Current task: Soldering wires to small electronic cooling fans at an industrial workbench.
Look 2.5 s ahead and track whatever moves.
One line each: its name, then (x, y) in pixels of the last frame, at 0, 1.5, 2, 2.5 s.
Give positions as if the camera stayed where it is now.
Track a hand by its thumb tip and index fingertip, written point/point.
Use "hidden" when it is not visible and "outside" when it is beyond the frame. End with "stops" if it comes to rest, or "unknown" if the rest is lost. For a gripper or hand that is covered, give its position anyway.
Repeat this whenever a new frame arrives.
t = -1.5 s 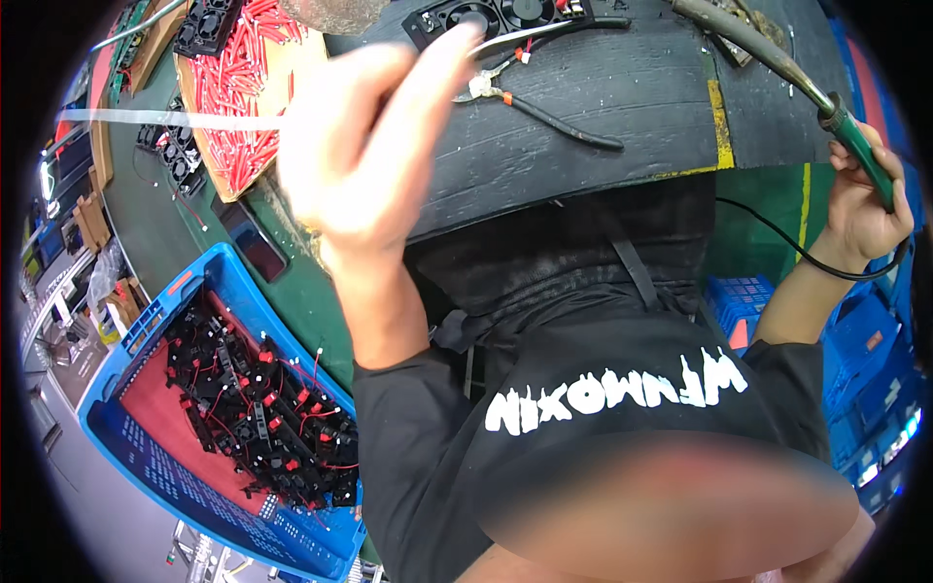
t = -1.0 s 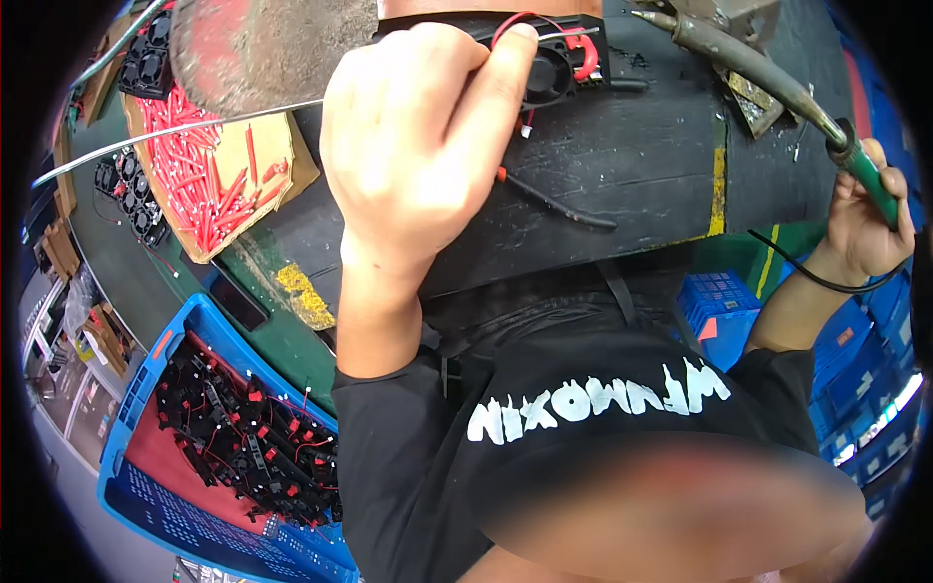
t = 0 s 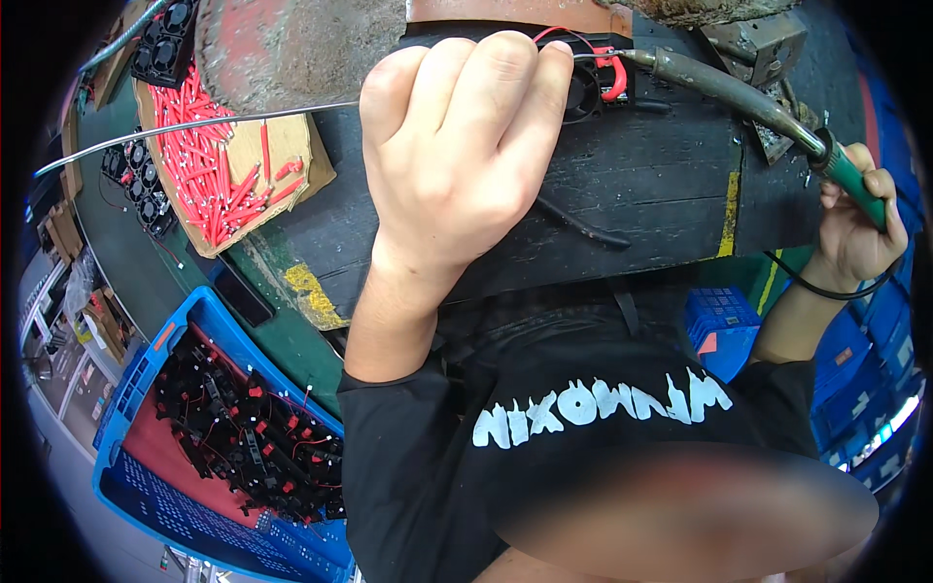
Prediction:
left hand: (534, 93)/(546, 64) (541, 96)/(572, 52) (542, 93)/(572, 53) unknown

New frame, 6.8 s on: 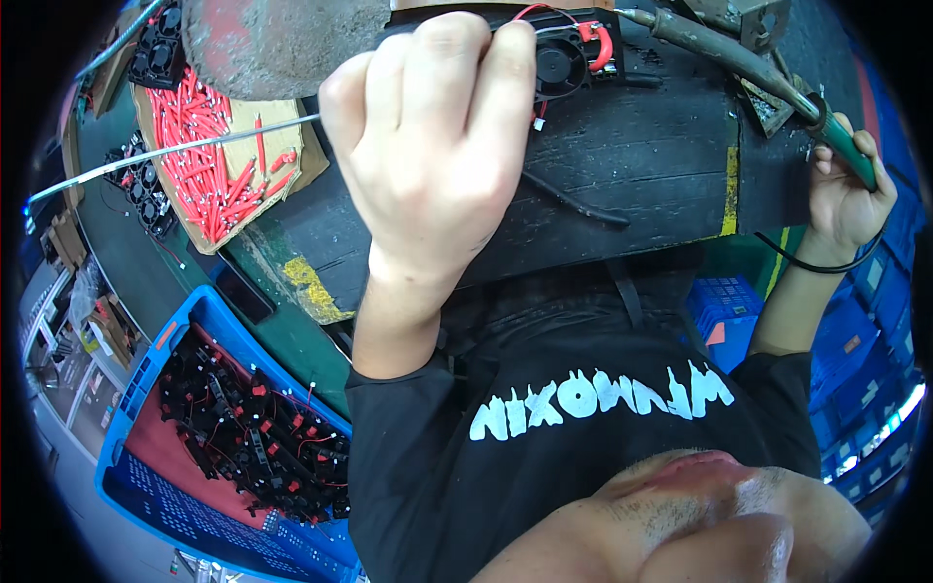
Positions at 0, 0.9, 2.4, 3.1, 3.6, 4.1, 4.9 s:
green-handled soldering iron: (780, 86) (768, 136) (801, 240) (749, 252) stops
black dual-fan assembly with thick red wire: (547, 58) (493, 66) (519, 168) (571, 192) (581, 190) (585, 191) (595, 196)
right hand: (876, 167)/(855, 139) (859, 239)/(847, 199) (848, 350)/(844, 333) (823, 337)/(811, 329) (822, 338)/(810, 329) (822, 332)/(810, 326) (818, 344)/(805, 333)

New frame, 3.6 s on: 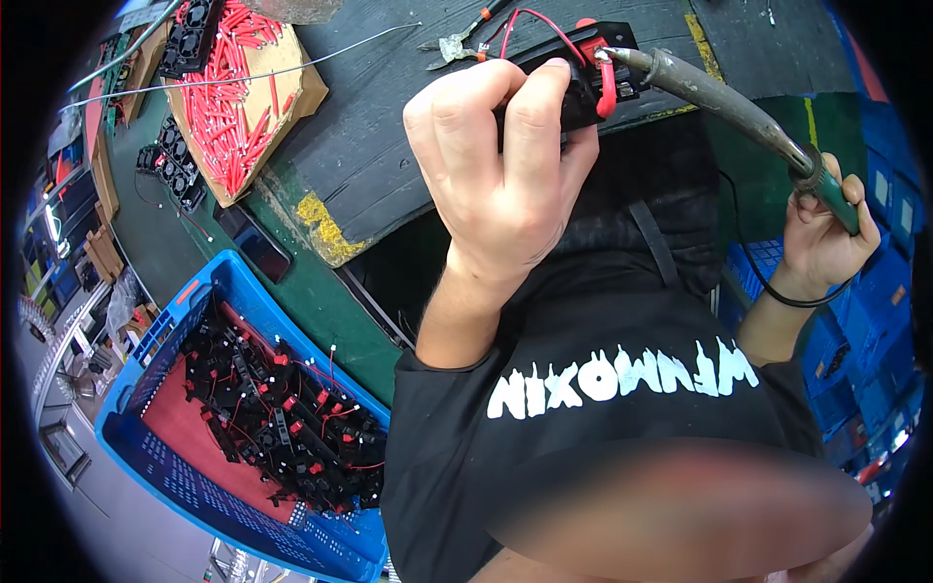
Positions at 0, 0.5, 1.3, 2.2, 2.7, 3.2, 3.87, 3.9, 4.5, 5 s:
green-handled soldering iron: (758, 125) (759, 121) (756, 121) (741, 100) (751, 41) (799, 88) (842, 189) (842, 197) (831, 185) (813, 106)
black dual-fan assembly with thick red wire: (561, 85) (563, 82) (570, 80) (563, 67) (228, 211) (200, 38) stops
left hand: (564, 113)/(567, 64) (569, 111)/(566, 58) (576, 112)/(569, 57) (568, 107)/(557, 52) (271, 194)/(203, 209) (176, 71)/(151, 100) outside outside unknown
right hand: (863, 208)/(847, 194) (861, 201)/(846, 191) (861, 215)/(843, 200) (849, 187)/(831, 169) (833, 137)/(819, 114) (851, 197)/(844, 171) (880, 294)/(876, 271) (878, 301)/(874, 278) (884, 296)/(872, 289) (885, 188)/(872, 185)

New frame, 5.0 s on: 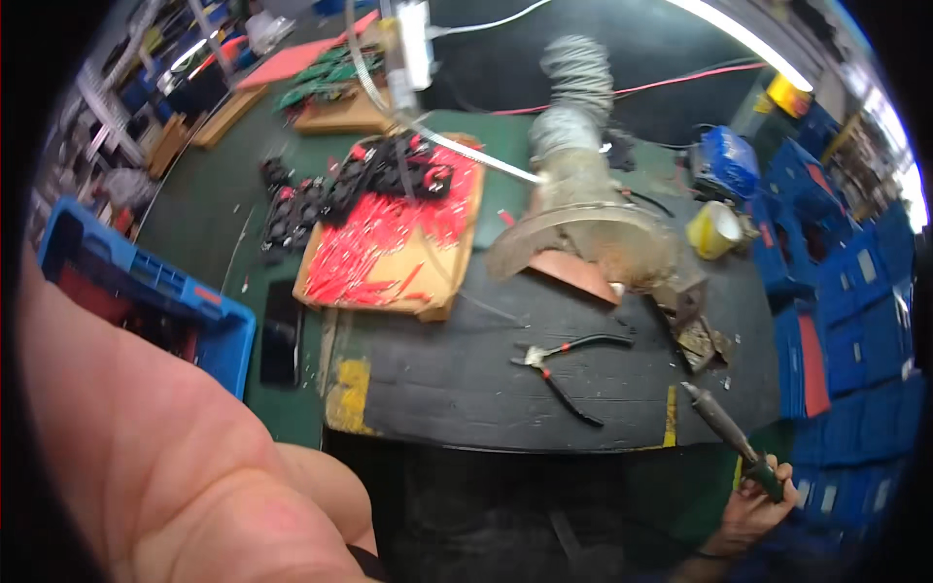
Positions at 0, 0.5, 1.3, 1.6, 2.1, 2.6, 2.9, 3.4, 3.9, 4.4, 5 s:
green-handled soldering iron: (736, 440) (730, 349) (704, 336) (717, 363) (721, 390) (706, 404) (706, 407) (720, 388) (729, 351) (707, 346) (698, 331)
black dual-fan assembly: hidden hidden (168, 409) (119, 423) (354, 373) (491, 365) (519, 378) (513, 398) (513, 398) (513, 398) (505, 398)
left hand: (329, 370)/(287, 300) (200, 484)/(135, 450) (197, 429)/(195, 411) (122, 400)/(121, 386) (345, 357)/(365, 325) (463, 326)/(458, 356) (485, 345)/(466, 320) (467, 375)/(424, 301) (468, 381)/(459, 316) (477, 378)/(485, 358) (509, 423)/(494, 366)
right hand: (785, 475)/(773, 479) (792, 395)/(782, 394) (775, 395)/(763, 385) (776, 425)/(763, 411) (780, 435)/(767, 424) (768, 443)/(753, 431) (769, 449)/(753, 434) (770, 444)/(760, 423) (779, 392)/(761, 369) (707, 372)/(722, 338) (680, 402)/(682, 358)

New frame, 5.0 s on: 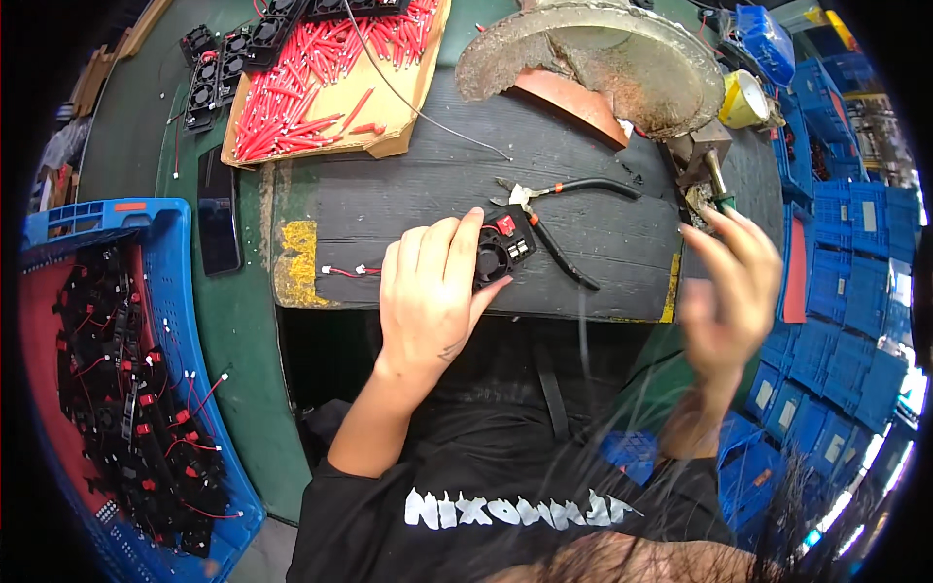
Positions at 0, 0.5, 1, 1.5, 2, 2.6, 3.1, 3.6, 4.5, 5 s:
black dual-fan assembly: (484, 252) (461, 259) (469, 263) (479, 259) (484, 259) (488, 255) (479, 255) (505, 227) (584, 149) (588, 145)
black and orange cutting pliers: (554, 207) (594, 221) (591, 223) (537, 225) (521, 224) (510, 235) (587, 224) (579, 256) (596, 201) (596, 201)
left hand: (489, 278)/(470, 210) (480, 281)/(475, 217) (484, 285)/(482, 223) (490, 277)/(480, 216) (493, 275)/(480, 216) (493, 275)/(482, 217) (491, 275)/(479, 217) (520, 246)/(510, 169) (572, 171)/(596, 123) (478, 159)/(496, 125)
right hand: (692, 282)/(702, 231) (628, 264)/(616, 197) (668, 267)/(606, 190) (631, 227)/(549, 166) (602, 216)/(540, 166) (573, 220)/(559, 193) (639, 249)/(628, 186) (589, 279)/(608, 226) (579, 256)/(624, 227) (601, 301)/(631, 237)

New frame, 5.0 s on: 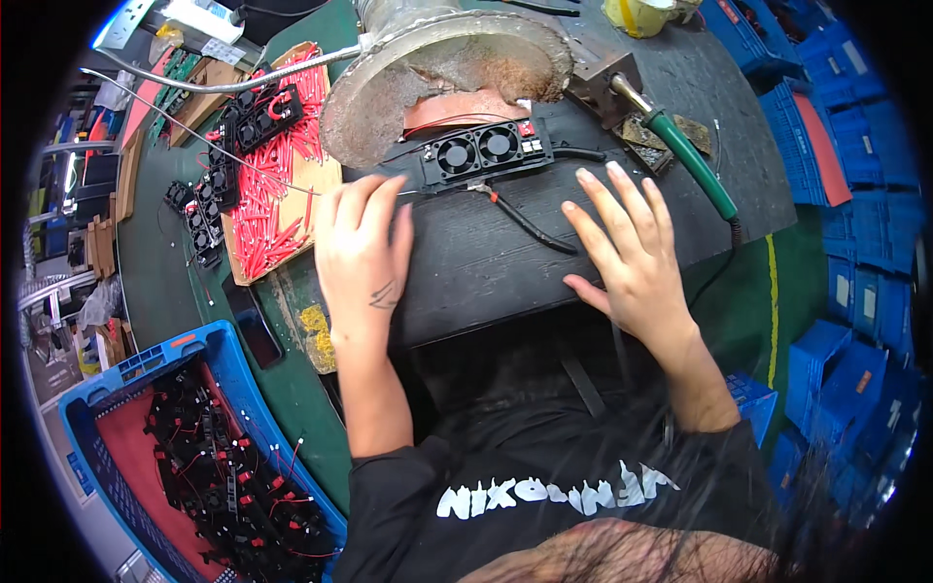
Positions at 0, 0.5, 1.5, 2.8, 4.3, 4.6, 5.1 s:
green-handled soldering iron: (666, 131) (666, 131) (665, 129) (674, 177) (658, 170) (658, 169) (675, 176)
length of solder wire: (233, 156) (231, 202) (274, 175) (360, 101) (382, 101) (384, 99) (378, 109)
left hand: (405, 208)/(400, 176) (377, 211)/(372, 204) (410, 223)/(432, 190) (482, 177)/(497, 149) stops
right hand: (581, 278)/(573, 207) (649, 297)/(647, 255) (694, 206)/(685, 146) (808, 216)/(769, 197) (799, 205)/(756, 185) (799, 204)/(755, 185) (815, 216)/(771, 192)

